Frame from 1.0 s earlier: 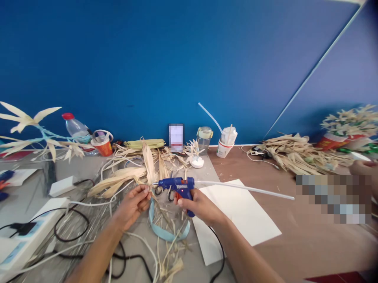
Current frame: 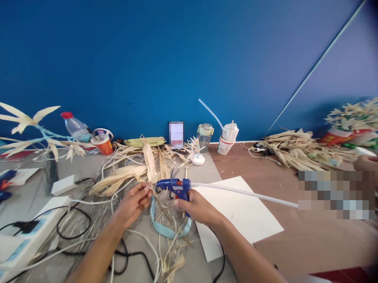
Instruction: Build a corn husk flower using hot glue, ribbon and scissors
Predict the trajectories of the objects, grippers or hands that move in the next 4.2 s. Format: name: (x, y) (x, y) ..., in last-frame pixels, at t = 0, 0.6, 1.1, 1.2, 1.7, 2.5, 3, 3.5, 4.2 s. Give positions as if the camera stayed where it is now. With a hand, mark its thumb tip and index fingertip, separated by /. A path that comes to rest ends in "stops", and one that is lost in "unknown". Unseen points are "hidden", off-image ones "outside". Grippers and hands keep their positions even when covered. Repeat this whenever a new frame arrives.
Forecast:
blue hot glue gun: (178, 189) (177, 190) (177, 191) (178, 190) (177, 191) (179, 189) (178, 190) (183, 186) (221, 195)
right hand: (176, 202)/(175, 201) (175, 204)/(175, 204) (175, 204)/(172, 200) (175, 204)/(172, 201) (173, 206)/(170, 200) (175, 203)/(174, 200) (175, 204)/(172, 201) (179, 199)/(176, 196) (214, 194)/(218, 210)

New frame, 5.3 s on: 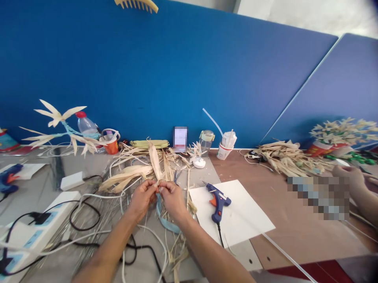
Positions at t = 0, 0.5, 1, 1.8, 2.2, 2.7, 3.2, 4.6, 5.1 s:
right hand: (162, 188)/(156, 188) (151, 196)/(146, 186) (165, 187)/(164, 182) (171, 182)/(171, 182) (169, 188)/(169, 184) (170, 182)/(175, 175) (169, 186)/(174, 171) (164, 189)/(165, 189) (161, 187)/(164, 185)

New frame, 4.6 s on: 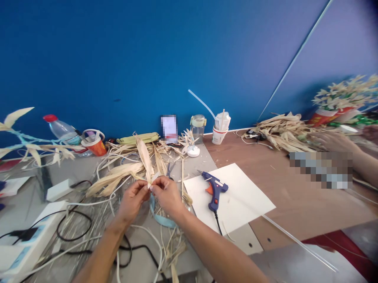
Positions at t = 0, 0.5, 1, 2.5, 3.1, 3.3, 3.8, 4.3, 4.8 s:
small corn husk flower: (149, 185) (149, 184) (148, 184) (148, 184) (148, 182) (151, 182) (150, 185) (149, 184) (144, 178)
right hand: (152, 187)/(153, 188) (148, 186)/(153, 183) (150, 187)/(150, 185) (151, 187)/(150, 184) (153, 184)/(152, 180) (157, 176)/(157, 181) (155, 180)/(156, 185) (154, 183)/(157, 184) (172, 165)/(177, 173)

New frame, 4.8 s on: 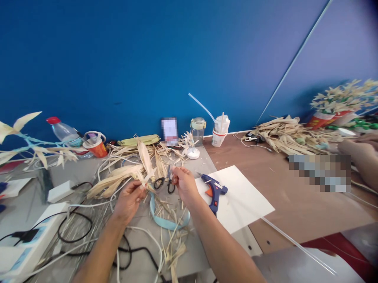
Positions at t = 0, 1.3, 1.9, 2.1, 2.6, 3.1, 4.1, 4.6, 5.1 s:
small corn husk flower: (145, 180) (154, 187) (151, 185) (151, 184) (152, 185) (152, 183) (152, 185) stops
left hand: (145, 186)/(144, 185) (152, 193)/(152, 194) (153, 188)/(151, 191) (153, 188)/(152, 190) (154, 190)/(156, 187) (152, 189)/(154, 190) (153, 190)/(153, 193) (153, 191)/(154, 193) (148, 191)/(150, 191)
right hand: (173, 167)/(177, 175) (159, 176)/(156, 185) (153, 188)/(153, 187) (152, 189)/(153, 188) (153, 187)/(155, 188) (154, 186)/(154, 188) (158, 176)/(157, 185) (153, 185)/(157, 191) (161, 179)/(167, 181)

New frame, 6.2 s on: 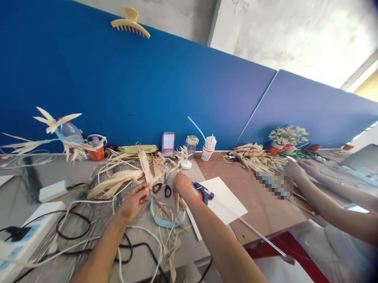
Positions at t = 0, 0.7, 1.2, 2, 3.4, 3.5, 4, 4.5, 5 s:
small corn husk flower: (150, 184) (154, 184) (157, 186) (156, 191) (156, 189) (156, 189) (149, 183) (151, 182) (156, 186)
thin pale stick: (177, 201) (177, 175) (190, 174) (193, 174) (191, 175) (192, 175) (198, 171) (188, 169) (190, 170)
left hand: (150, 189)/(150, 189) (154, 190)/(153, 188) (155, 193)/(156, 194) (155, 198)/(158, 197) (155, 194)/(156, 196) (154, 195)/(156, 196) (150, 187)/(147, 188) (152, 187)/(150, 188) (156, 189)/(154, 191)
right hand: (175, 182)/(175, 178) (160, 188)/(156, 191) (162, 186)/(165, 195) (160, 188)/(165, 200) (161, 187)/(165, 198) (161, 188)/(166, 198) (188, 166)/(183, 174) (178, 177)/(175, 174) (158, 190)/(155, 192)

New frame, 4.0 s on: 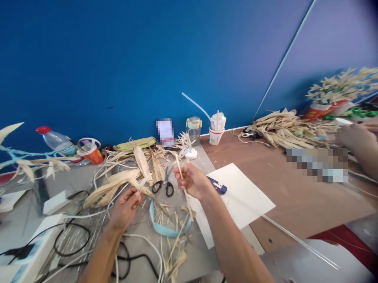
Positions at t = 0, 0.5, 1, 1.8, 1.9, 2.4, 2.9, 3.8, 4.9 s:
small corn husk flower: (141, 187) (144, 186) (151, 189) (151, 189) (151, 189) (147, 188) (141, 188) (125, 181) (118, 182)
thin pale stick: (182, 181) (174, 174) (172, 179) stops
left hand: (141, 193)/(139, 193) (145, 192)/(144, 192) (150, 193)/(150, 193) (152, 195)/(151, 195) (152, 195)/(152, 195) (150, 192)/(148, 190) (147, 191)/(146, 190) (129, 187)/(129, 190) (121, 188)/(124, 187)
right hand: (187, 160)/(179, 171) (176, 174)/(174, 170) (152, 193)/(150, 196) (155, 194)/(152, 197) (155, 194)/(153, 197) (151, 202)/(146, 197) (148, 203)/(140, 199) (168, 176)/(165, 175) (147, 194)/(151, 190)

